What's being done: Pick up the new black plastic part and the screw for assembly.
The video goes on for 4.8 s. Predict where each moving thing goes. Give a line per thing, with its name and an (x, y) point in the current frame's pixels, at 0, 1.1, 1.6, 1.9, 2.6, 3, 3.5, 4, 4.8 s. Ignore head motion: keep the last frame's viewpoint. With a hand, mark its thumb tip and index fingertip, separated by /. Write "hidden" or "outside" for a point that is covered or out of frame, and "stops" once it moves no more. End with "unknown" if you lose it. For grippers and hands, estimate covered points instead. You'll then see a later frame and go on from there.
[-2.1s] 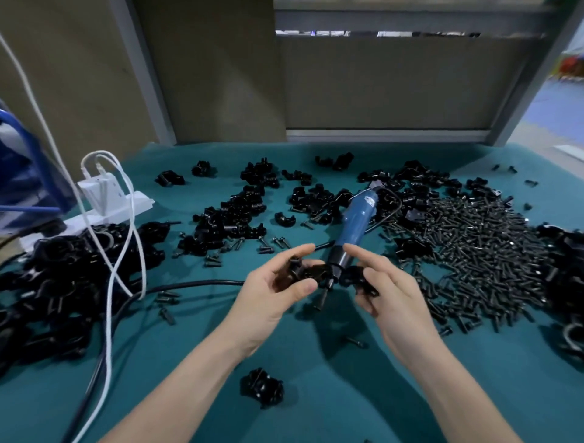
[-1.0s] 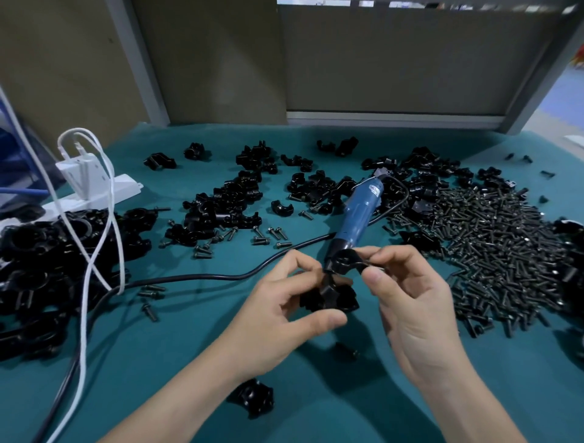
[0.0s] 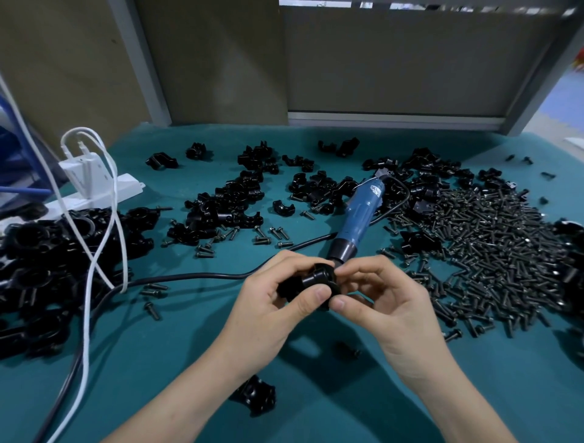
black plastic clamp body: (301, 287) (343, 310) (349, 313) (352, 314) (349, 313) (347, 313) stops
black plastic clamp cap: (321, 278) (354, 303) (360, 307) (362, 308) (358, 306) (356, 306) (356, 305) stops
dark metal screw: hidden hidden hidden hidden (433, 259) (369, 281) (361, 293) (368, 294) (364, 290)
left hand: (328, 284)/(337, 265) (347, 325)/(352, 291) (359, 336)/(362, 296) (360, 339)/(363, 297) (357, 333)/(358, 291) (354, 331)/(356, 293) (354, 332)/(358, 293) (354, 330)/(357, 291) (352, 323)/(359, 290)
right hand: (328, 306)/(336, 276) (359, 324)/(363, 295) (361, 328)/(364, 293) (463, 274)/(446, 272) (436, 267)/(425, 249) (365, 286)/(367, 275) (366, 297)/(363, 291) (478, 242)/(460, 231) (375, 252)/(360, 256)

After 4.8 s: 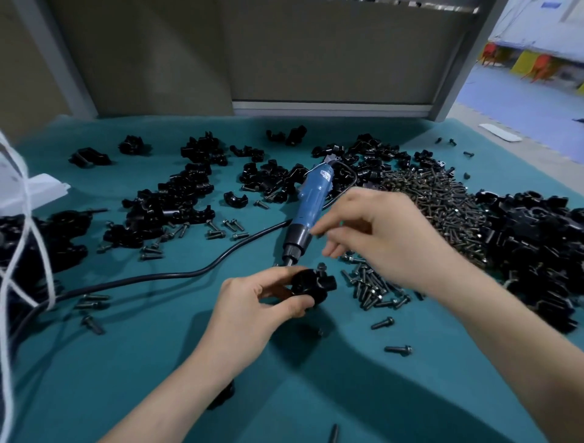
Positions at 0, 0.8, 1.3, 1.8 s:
black plastic clamp cap: (314, 281) (315, 297) (319, 287) (307, 281)
dark metal screw: (321, 237) (294, 291) (299, 288) (290, 267)
left hand: (313, 303)/(316, 270) (316, 304)/(317, 292) (319, 309)/(320, 268) (294, 292)/(299, 254)
right hand: (328, 232)/(315, 237) (290, 285)/(288, 280) (309, 257)/(303, 266) (297, 277)/(275, 264)

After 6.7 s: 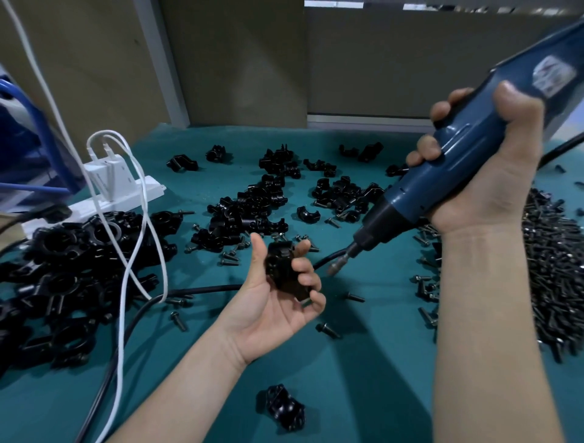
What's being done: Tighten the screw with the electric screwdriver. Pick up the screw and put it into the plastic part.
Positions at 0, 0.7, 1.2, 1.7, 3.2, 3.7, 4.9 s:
blue electric screwdriver: hidden (447, 155) (457, 157) (437, 182) (381, 247) stops
black plastic clamp body: hidden (285, 268) (293, 275) (293, 274) (294, 286) (295, 282) (299, 271)
black plastic clamp cap: hidden (285, 251) (297, 257) (299, 252) (296, 269) (297, 264) (308, 260)

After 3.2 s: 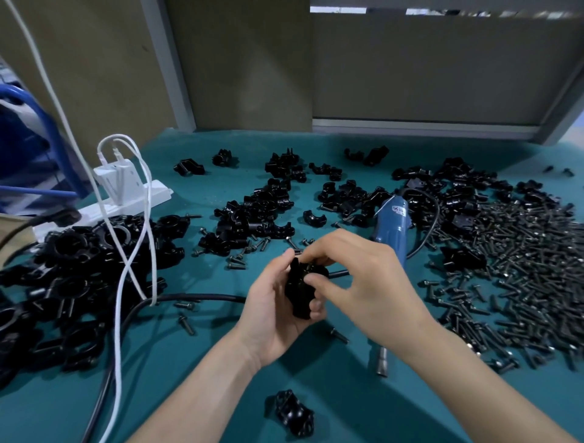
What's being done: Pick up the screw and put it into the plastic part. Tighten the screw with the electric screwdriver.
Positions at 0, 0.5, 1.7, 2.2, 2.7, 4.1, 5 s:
black plastic clamp body: (302, 290) (303, 286) (307, 275) (312, 275) (311, 275) (318, 286) (316, 287)
black plastic clamp cap: (305, 273) (305, 268) (317, 264) (321, 265) (324, 265) (325, 278) (323, 279)
left hand: (298, 248)/(327, 268) (304, 249)/(326, 264) (340, 268)/(331, 250) (340, 274)/(327, 238) (335, 273)/(315, 262) (349, 285)/(338, 252) (338, 281)/(340, 278)
right hand: (306, 278)/(300, 260) (312, 275)/(311, 271) (338, 283)/(329, 259) (343, 278)/(336, 244) (339, 277)/(338, 242) (340, 273)/(327, 261) (365, 239)/(393, 238)

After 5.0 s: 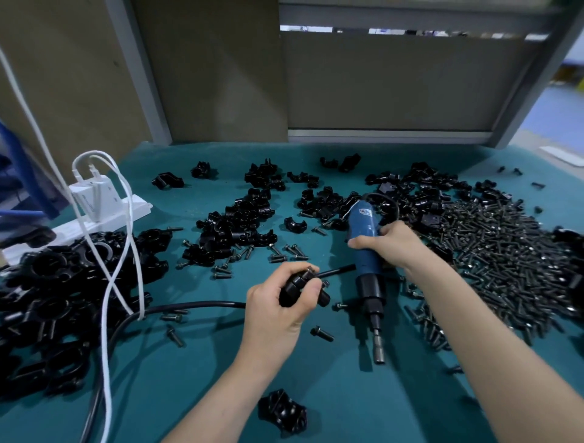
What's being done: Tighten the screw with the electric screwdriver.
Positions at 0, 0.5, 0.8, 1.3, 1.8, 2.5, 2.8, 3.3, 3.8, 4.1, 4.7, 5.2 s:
blue electric screwdriver: (367, 256) (404, 208) (395, 210) (392, 206) (398, 206) (410, 199) (412, 199) (409, 200) (403, 201) (397, 202) (404, 204) (428, 201)
black plastic clamp body: (301, 289) (293, 289) (298, 293) (297, 292) (299, 294) (294, 302) (292, 307) (296, 303) (294, 303) (293, 302) (295, 310) (281, 296)
black plastic clamp cap: (308, 280) (298, 281) (302, 285) (301, 284) (302, 285) (299, 293) (299, 298) (294, 292) (292, 293) (290, 292) (300, 302) (288, 285)
left hand: (321, 281)/(323, 278) (311, 282)/(314, 276) (315, 285)/(315, 282) (313, 280)/(314, 282) (317, 281)/(312, 294) (313, 279)/(314, 301) (306, 278)/(313, 302) (316, 288)/(312, 303) (314, 288)/(309, 302) (316, 287)/(308, 301) (312, 270)/(314, 301) (292, 263)/(303, 283)
right hand: (344, 242)/(370, 239) (415, 172)/(413, 169) (401, 174)/(401, 178) (399, 170)/(397, 175) (409, 171)/(405, 175) (430, 165)/(419, 154) (432, 162)/(420, 149) (429, 166)/(417, 153) (423, 169)/(412, 157) (418, 169)/(407, 157) (420, 168)/(407, 156) (460, 158)/(447, 151)

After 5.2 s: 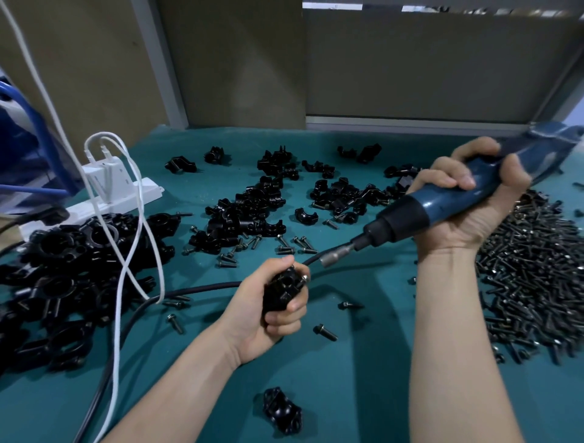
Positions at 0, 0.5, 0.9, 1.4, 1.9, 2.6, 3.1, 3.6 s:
blue electric screwdriver: (452, 198) (420, 192) (417, 194) (420, 194) (416, 193) (406, 191) (404, 190) (409, 193)
left hand: (297, 257)/(307, 279) (298, 262)/(300, 284) (297, 263)/(301, 286) (307, 271)/(312, 296) (308, 273)/(314, 297) (305, 273)/(309, 295) (303, 271)/(310, 292) unknown
right hand: (495, 151)/(480, 143) (447, 148)/(433, 137) (441, 151)/(428, 142) (446, 150)/(430, 137) (439, 146)/(424, 132) (429, 145)/(415, 130) (424, 145)/(411, 132) (431, 148)/(415, 133)

